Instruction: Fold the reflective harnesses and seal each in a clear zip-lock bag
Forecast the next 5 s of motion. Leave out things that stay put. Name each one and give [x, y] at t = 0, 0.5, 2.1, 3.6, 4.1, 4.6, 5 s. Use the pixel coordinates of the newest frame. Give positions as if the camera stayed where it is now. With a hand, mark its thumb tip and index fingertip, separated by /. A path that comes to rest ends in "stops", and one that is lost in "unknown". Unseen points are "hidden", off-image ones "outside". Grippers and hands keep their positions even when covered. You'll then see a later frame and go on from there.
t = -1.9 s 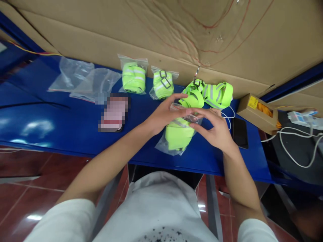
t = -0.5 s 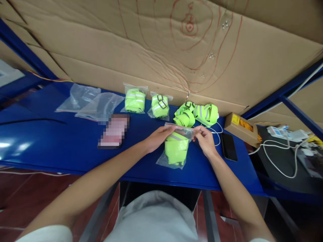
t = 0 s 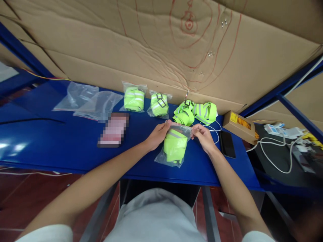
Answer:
left hand: [173, 120]/[180, 126] [177, 124]/[184, 130] [176, 123]/[173, 128] unknown

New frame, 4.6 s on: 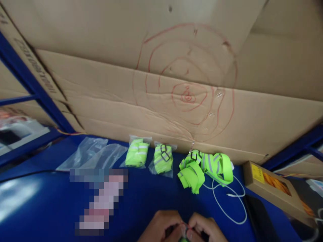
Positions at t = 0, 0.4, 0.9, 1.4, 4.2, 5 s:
zip-lock bag with folded green harness: [184, 237] outside outside outside [105, 155] [105, 155]
empty clear zip-lock bag: [106, 160] [106, 160] [106, 160] [106, 160] [101, 120] [129, 151]
neon green reflective harness with black buckle: [191, 171] [191, 171] [191, 171] [191, 171] [191, 171] [201, 171]
left hand: [189, 222]/[184, 238] [185, 211]/[185, 218] [185, 213]/[187, 219] [182, 209]/[183, 214] [93, 130]/[86, 123] [139, 183]/[141, 160]
right hand: [186, 228]/[190, 236] [191, 218]/[192, 224] [189, 223]/[193, 229] [193, 227]/[196, 232] [190, 215]/[190, 221] [202, 170]/[199, 166]

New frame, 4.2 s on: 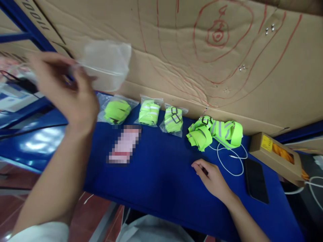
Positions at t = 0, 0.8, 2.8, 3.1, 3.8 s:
empty clear zip-lock bag: [105, 65] [139, 106] [138, 110] stops
neon green reflective harness with black buckle: [200, 134] [210, 134] [191, 177] [192, 184] [187, 192]
left hand: [98, 74]/[89, 66] [151, 136]/[152, 116] [186, 158]/[186, 138] [186, 147]/[183, 139] [187, 148]/[191, 158]
right hand: [194, 165]/[192, 169] [211, 133]/[208, 130] [196, 165]/[192, 161] [198, 187]/[197, 187] [197, 172]/[194, 158]

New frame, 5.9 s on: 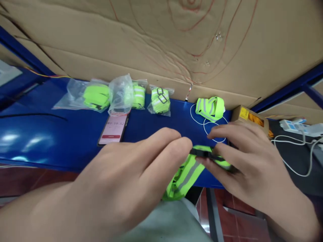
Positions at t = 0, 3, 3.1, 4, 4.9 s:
neon green reflective harness with black buckle: [189, 168] [163, 133] [166, 135] [178, 139] [180, 145]
right hand: [204, 156]/[214, 158] [287, 135]/[288, 137] [249, 141]/[251, 139] [198, 133]/[195, 122] [178, 155]/[181, 149]

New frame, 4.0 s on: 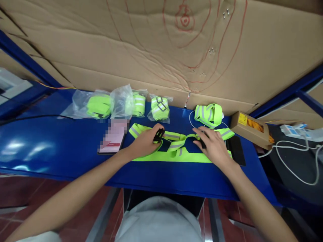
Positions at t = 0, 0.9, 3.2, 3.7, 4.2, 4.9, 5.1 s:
neon green reflective harness with black buckle: [177, 146] [179, 152] hidden hidden [186, 160] [189, 162] [189, 162]
left hand: [159, 142]/[165, 134] [161, 156]/[166, 147] unknown
right hand: [197, 140]/[193, 129] [177, 163]/[180, 157] unknown

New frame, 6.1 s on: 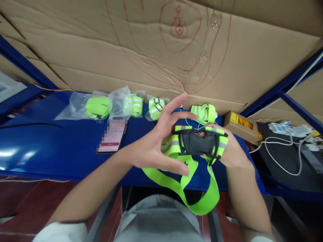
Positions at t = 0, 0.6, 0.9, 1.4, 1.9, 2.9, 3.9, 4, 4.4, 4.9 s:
neon green reflective harness with black buckle: [192, 155] [190, 135] [186, 130] [191, 128] [183, 128] [183, 122] [182, 124] [182, 124] [187, 123] [190, 114]
left hand: [191, 156]/[187, 100] [201, 124]/[199, 114] [199, 115]/[198, 104] [198, 121]/[205, 119] [195, 108]/[201, 110] [194, 106]/[201, 117] [188, 109]/[197, 110] [188, 104]/[195, 104] [193, 123]/[197, 114] [194, 119]/[194, 110]
right hand: [196, 152]/[195, 133] [195, 108]/[192, 98] [194, 112]/[190, 95] [202, 102]/[194, 95] [205, 100]/[200, 87] [197, 121]/[185, 102] [189, 111]/[177, 105] [183, 119]/[176, 107] [190, 115]/[187, 103] [185, 109]/[187, 94]

